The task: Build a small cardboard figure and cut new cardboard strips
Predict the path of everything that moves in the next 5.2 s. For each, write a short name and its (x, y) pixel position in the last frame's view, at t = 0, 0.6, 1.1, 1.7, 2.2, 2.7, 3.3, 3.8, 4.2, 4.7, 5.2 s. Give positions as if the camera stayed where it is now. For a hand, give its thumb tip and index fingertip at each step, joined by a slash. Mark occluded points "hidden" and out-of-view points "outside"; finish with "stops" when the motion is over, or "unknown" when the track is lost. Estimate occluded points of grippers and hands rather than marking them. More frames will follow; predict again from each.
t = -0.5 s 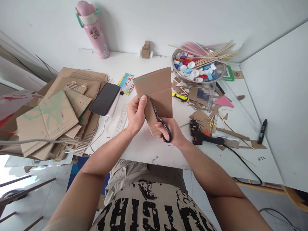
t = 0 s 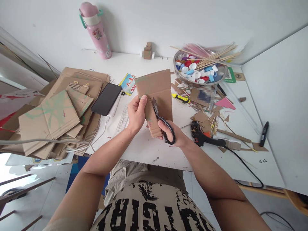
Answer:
brown cardboard sheet: (155, 95) (153, 94) (154, 95) (147, 86) (138, 84) (136, 77) stops
narrow cardboard strip: hidden hidden hidden (154, 108) (149, 114) (159, 103) (151, 108) (153, 109) (153, 110) (152, 105) (143, 106)
black-handled scissors: (161, 120) (157, 119) (158, 119) (177, 112) (173, 116) (178, 111) (170, 117) (167, 117) (167, 117) (202, 121) (233, 123)
left hand: (147, 90)/(146, 103) (144, 89)/(142, 102) (146, 88)/(143, 103) (139, 83)/(134, 101) (126, 80)/(130, 92) (151, 88)/(150, 96) (162, 103)/(154, 109) (166, 110)/(152, 115) (167, 113)/(151, 117) (164, 106)/(153, 110) (158, 101)/(147, 104)
right hand: (155, 119)/(154, 130) (155, 121)/(153, 129) (151, 122)/(151, 128) (157, 117)/(168, 119) (156, 119)/(167, 122) (161, 111)/(171, 115) (155, 123)/(170, 120) (155, 123)/(166, 122) (159, 120)/(168, 121) unknown

